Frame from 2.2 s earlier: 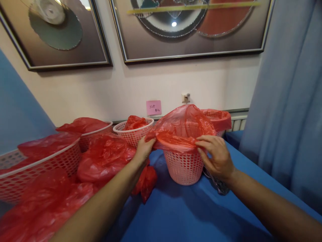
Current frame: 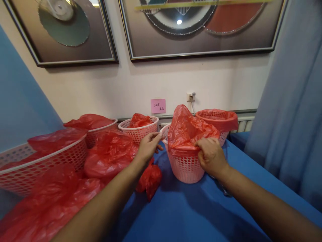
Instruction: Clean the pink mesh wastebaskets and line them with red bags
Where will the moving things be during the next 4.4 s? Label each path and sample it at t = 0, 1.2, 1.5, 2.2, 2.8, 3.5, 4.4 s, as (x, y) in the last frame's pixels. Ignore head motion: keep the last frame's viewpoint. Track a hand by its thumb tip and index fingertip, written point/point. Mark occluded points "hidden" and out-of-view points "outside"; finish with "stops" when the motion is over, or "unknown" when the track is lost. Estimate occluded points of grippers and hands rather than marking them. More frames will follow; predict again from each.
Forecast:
small pink mesh wastebasket: (186, 159) (184, 158) (179, 159) (179, 160) (175, 161) stops
red plastic liner bag: (190, 132) (187, 135) (182, 136) (184, 136) (175, 137) (175, 137) (178, 139)
left hand: (165, 134)/(162, 136) (166, 149)/(163, 146) (155, 144)/(153, 145) (173, 136)/(167, 132) (135, 137)/(138, 142) (151, 147)/(147, 143) unknown
right hand: (202, 152)/(194, 148) (180, 154)/(177, 147) (183, 153)/(185, 153) (187, 152)/(190, 155) (188, 153)/(192, 155) (194, 153)/(191, 152) (192, 165)/(188, 165)

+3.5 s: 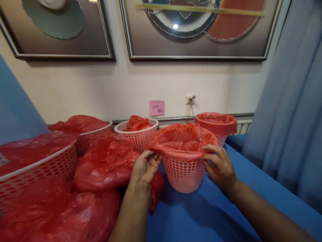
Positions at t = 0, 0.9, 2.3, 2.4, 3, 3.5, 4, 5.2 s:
red plastic liner bag: (183, 142) (185, 144) (190, 143) (191, 144) (188, 147) (188, 148) (185, 148) (185, 147)
right hand: (204, 159)/(202, 158) (202, 171)/(199, 171) (187, 163)/(184, 154) (188, 162)/(186, 156) (195, 165)/(191, 156) (196, 165)/(193, 160) (193, 167)/(189, 151) (205, 139)/(202, 142)

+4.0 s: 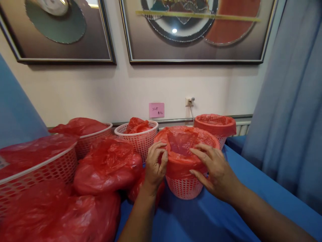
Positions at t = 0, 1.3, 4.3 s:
left hand: (165, 153)/(169, 155) (163, 152)/(168, 151) (168, 127)/(168, 128)
right hand: (193, 168)/(189, 152) (204, 141)/(202, 143) (221, 148)/(212, 153)

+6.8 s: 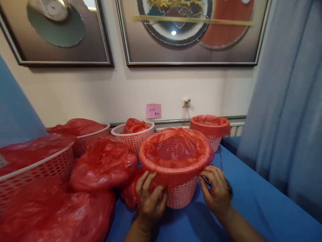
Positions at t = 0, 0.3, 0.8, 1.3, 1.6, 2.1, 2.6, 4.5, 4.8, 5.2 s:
small pink mesh wastebasket: (177, 179) (176, 178) (175, 178) (175, 178) (175, 177) (175, 173) (172, 123) (171, 141) stops
red plastic liner bag: (176, 155) (176, 155) (174, 156) (174, 157) (174, 155) (174, 151) (173, 108) (171, 129) stops
left hand: (161, 185)/(164, 187) (159, 190)/(160, 187) (155, 187)/(150, 175) (153, 183)/(153, 178) (155, 182)/(154, 181) (151, 180)/(152, 181) (152, 181)/(154, 183) unknown
right hand: (201, 178)/(198, 176) (217, 161)/(221, 151) (202, 157)/(204, 156) (210, 159)/(211, 143) (192, 176)/(190, 158) (198, 159)/(197, 162) (184, 121)/(186, 120) (185, 130)/(185, 131) (186, 130)/(189, 125) (179, 133)/(178, 130)

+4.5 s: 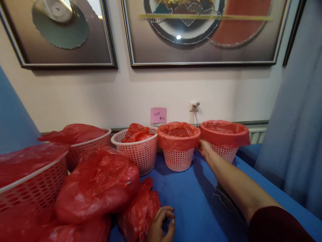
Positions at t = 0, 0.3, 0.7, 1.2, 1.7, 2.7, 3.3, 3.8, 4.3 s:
small pink mesh wastebasket: (179, 149) (179, 149) (180, 149) (182, 148) (188, 154) stops
red plastic liner bag: (179, 135) (179, 135) (180, 135) (182, 134) (186, 139) stops
large pale pink mesh wastebasket: (31, 183) (31, 183) (31, 183) (31, 183) (31, 183) outside outside (171, 184) (195, 216)
crumpled red plastic bag: (30, 162) (30, 162) (30, 162) (30, 162) (30, 162) (7, 180) outside (203, 185) (208, 187)
right hand: (195, 137)/(195, 137) (197, 137)/(200, 131) (189, 141)/(188, 137) (195, 142)/(192, 136) (192, 225)/(189, 205) outside outside (264, 200)/(242, 179) (255, 225)/(222, 157)

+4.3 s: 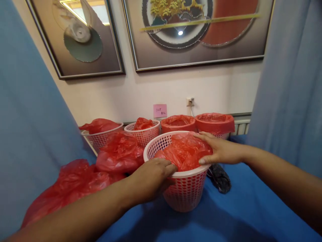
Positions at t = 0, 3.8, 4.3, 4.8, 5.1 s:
large pale pink mesh wastebasket: (179, 173) (199, 171) (191, 170) (183, 169) (176, 165)
crumpled red plastic bag: (184, 152) hidden (89, 147) stops

